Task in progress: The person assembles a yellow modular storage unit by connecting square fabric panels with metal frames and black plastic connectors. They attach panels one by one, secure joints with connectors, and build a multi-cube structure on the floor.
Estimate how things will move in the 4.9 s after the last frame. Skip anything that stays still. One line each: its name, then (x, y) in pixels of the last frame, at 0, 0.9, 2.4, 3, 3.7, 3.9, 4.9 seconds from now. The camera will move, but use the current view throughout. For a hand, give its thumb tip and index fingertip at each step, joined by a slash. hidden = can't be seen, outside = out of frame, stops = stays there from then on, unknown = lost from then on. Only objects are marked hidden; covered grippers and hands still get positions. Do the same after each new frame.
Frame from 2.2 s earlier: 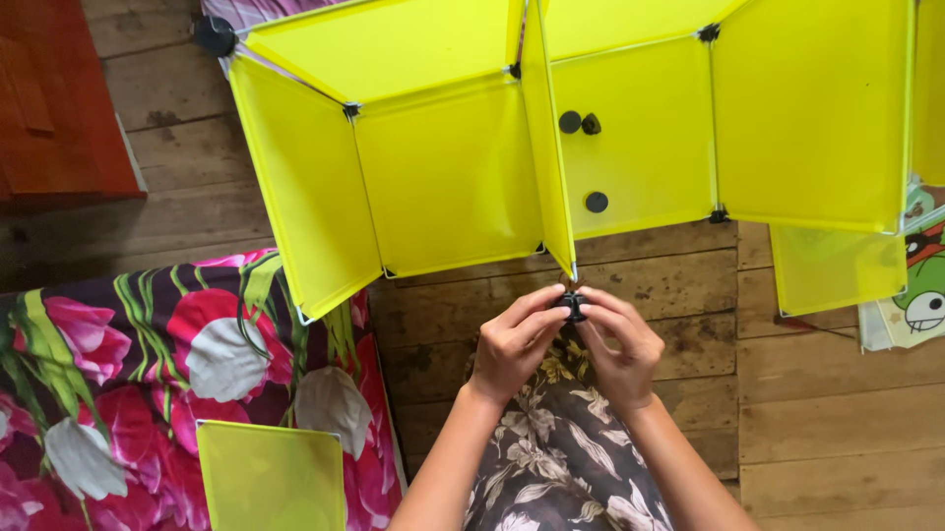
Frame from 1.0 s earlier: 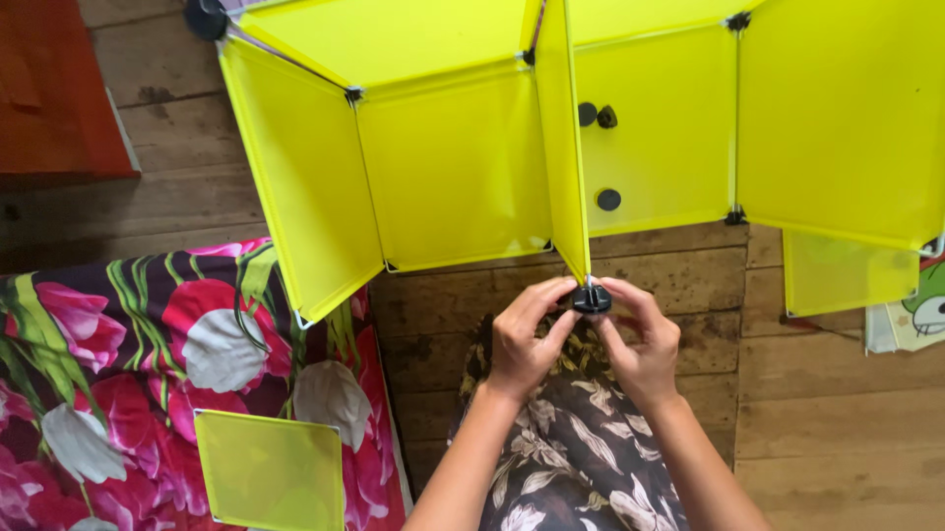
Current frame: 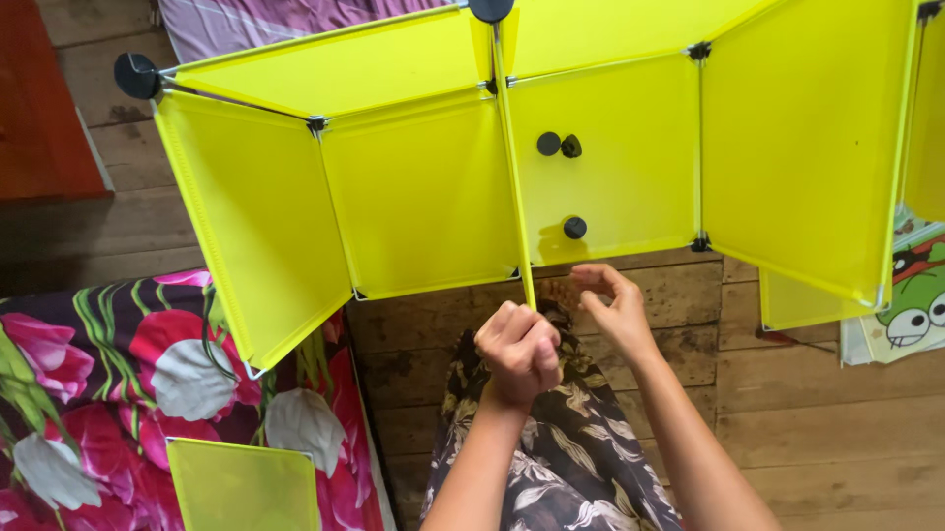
yellow square panel: (245, 493) (245, 493) (491, 316) (444, 182) (460, 209) (464, 214) (430, 216)
left hand: (550, 329)/(547, 342) (495, 292)/(521, 289) (470, 446)/(494, 434) (162, 138)/(167, 109) (205, 40)/(237, 35) (200, 35)/(237, 49) (179, 37)/(182, 2)
right hand: (584, 294)/(574, 270) (548, 368)/(539, 335) (535, 424)/(546, 382) (521, 287)/(512, 279) (519, 322)/(521, 298) (507, 333)/(507, 312) (478, 327)/(476, 315)

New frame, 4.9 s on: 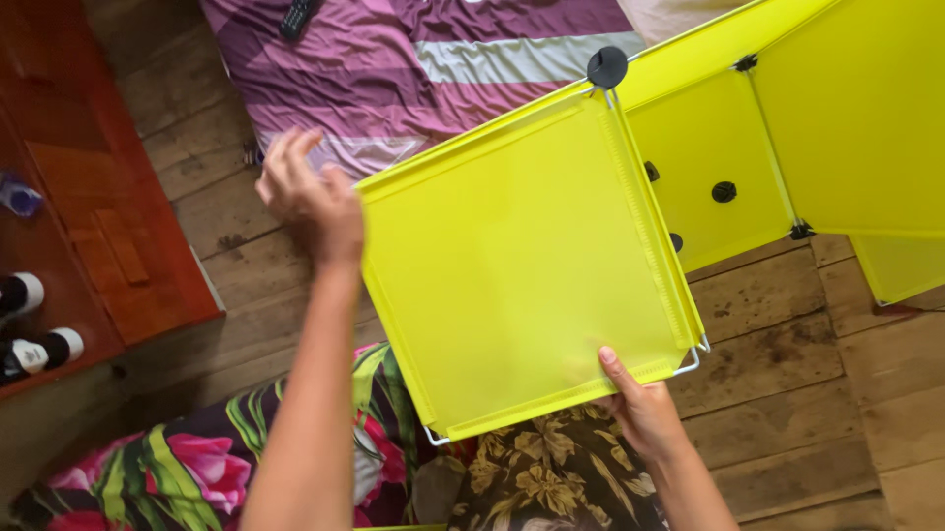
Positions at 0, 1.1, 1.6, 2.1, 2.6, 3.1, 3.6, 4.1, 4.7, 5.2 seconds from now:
yellow square panel: outside outside outside outside outside outside (568, 472) (921, 333) (871, 186) (769, 166)
left hand: (325, 165)/(326, 139) (368, 286)/(330, 245) (371, 277)/(354, 240) (388, 372)/(356, 357) outside outside (423, 510)/(410, 482) (692, 351)/(688, 344) (590, 228)/(583, 213) (518, 110)/(520, 71)
right hand: (607, 356)/(597, 346) (640, 384)/(605, 399) (633, 237)/(673, 197) (532, 383)/(522, 381) (465, 484)/(463, 460) (467, 522)/(463, 500) (719, 440)/(694, 383) (868, 387)/(835, 345) (800, 298)/(784, 279) (739, 296)/(730, 279)

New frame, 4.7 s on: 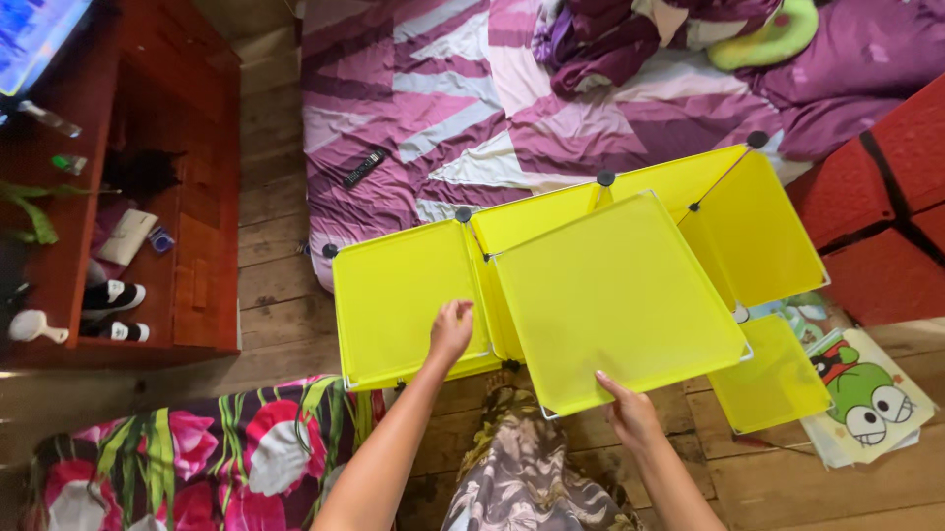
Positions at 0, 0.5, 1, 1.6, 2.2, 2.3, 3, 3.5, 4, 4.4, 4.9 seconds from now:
yellow square panel: (617, 302) (578, 288) (581, 300) (578, 298) (578, 296) (575, 301) (561, 307) (561, 323) (545, 330) (539, 330) (571, 307)
left hand: (471, 304)/(471, 298) (453, 242)/(458, 224) (460, 249)/(473, 239) (465, 242)/(471, 235) (466, 244)/(473, 240) (467, 242)/(472, 239) (459, 241)/(460, 243) (594, 208)/(598, 197) (634, 203)/(615, 228) (623, 187)/(611, 181) (465, 226)/(469, 245)
right hand: (598, 373)/(597, 364) (564, 367)/(565, 359) (569, 388)/(571, 383) (566, 383)/(567, 378) (564, 378)/(559, 387) (555, 381)/(552, 385) (541, 385)/(540, 387) (610, 401)/(595, 393) (604, 381)/(610, 381) (610, 389)/(601, 388) (552, 398)/(541, 407)

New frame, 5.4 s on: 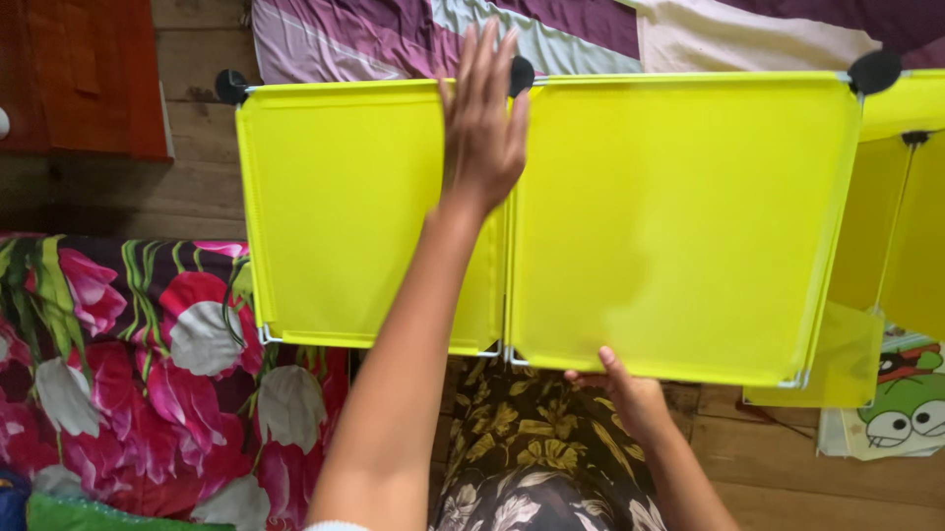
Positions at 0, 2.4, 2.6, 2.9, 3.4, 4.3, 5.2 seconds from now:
yellow square panel: (676, 224) (655, 211) stops
left hand: (521, 95)/(507, 35) (541, 391)/(544, 376) (544, 394)/(547, 381) (544, 413)/(547, 397) (556, 414)/(560, 401) (534, 433)/(541, 419) (730, 423)/(729, 414)

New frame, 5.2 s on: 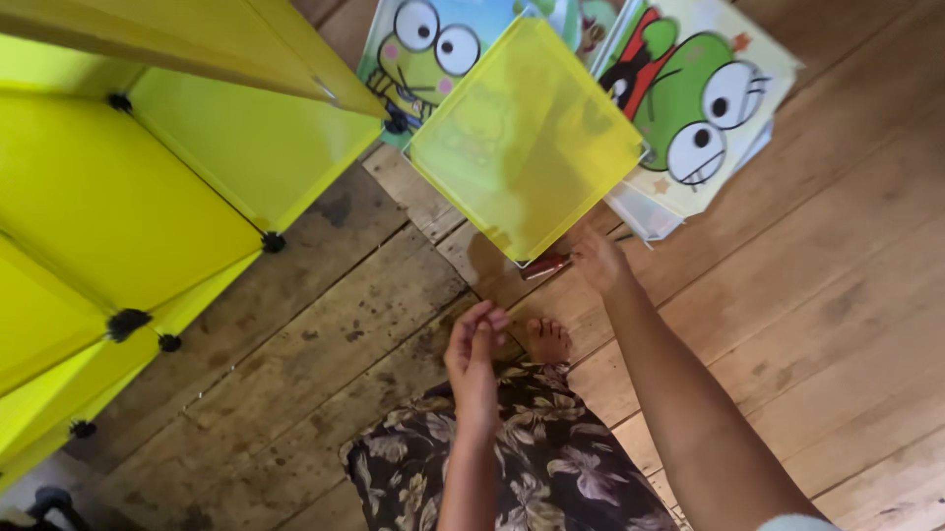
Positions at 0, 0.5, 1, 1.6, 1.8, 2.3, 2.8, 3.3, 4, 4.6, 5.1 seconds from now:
yellow square panel: (526, 140) (558, 215) (502, 193) outside (61, 52) outside outside outside outside outside outside
left hand: (482, 322)/(488, 305) (470, 380)/(473, 361) (227, 426)/(223, 358) outside outside outside outside outside outside outside outside
right hand: (575, 196)/(565, 206) (568, 240)/(572, 255) (640, 106)/(618, 97) (419, 6)/outside outside (382, 22)/outside outside (349, 1)/outside (282, 30)/outside (255, 104)/(295, 46) (226, 24)/(295, 118)

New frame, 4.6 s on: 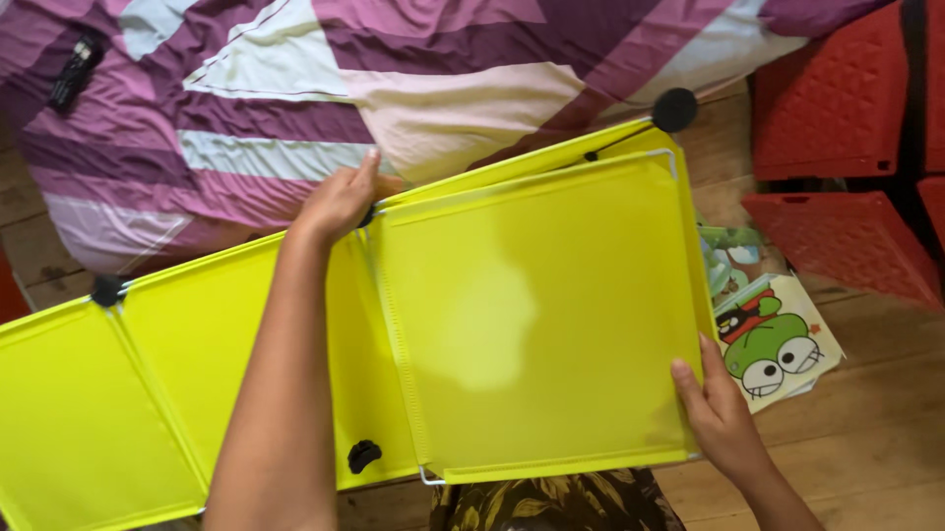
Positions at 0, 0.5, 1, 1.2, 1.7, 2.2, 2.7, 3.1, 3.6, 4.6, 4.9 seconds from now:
yellow square panel: (539, 322) (531, 316) (533, 316) (538, 309) (548, 302) stops
black plastic connector: (363, 446) (363, 446) (363, 446) (363, 446) (363, 446) (363, 446) (363, 446) (363, 446) (363, 446) (363, 446) (374, 413)
left hand: (378, 152)/(392, 183) (677, 82)/(672, 81) (670, 114)/(671, 105) (599, 124)/(620, 78) (375, 299)/(376, 298) (345, 173)/(340, 167) (361, 199)/(331, 170) (416, 472)/(397, 443) outside outside outside
right hand: (680, 367)/(677, 333) (679, 337)/(656, 348) (671, 322)/(667, 345) (680, 323)/(700, 354) outside outside (752, 79)/(691, 89) (758, 373)/(736, 369) outside (398, 361)/(400, 312) (399, 342)/(415, 313)

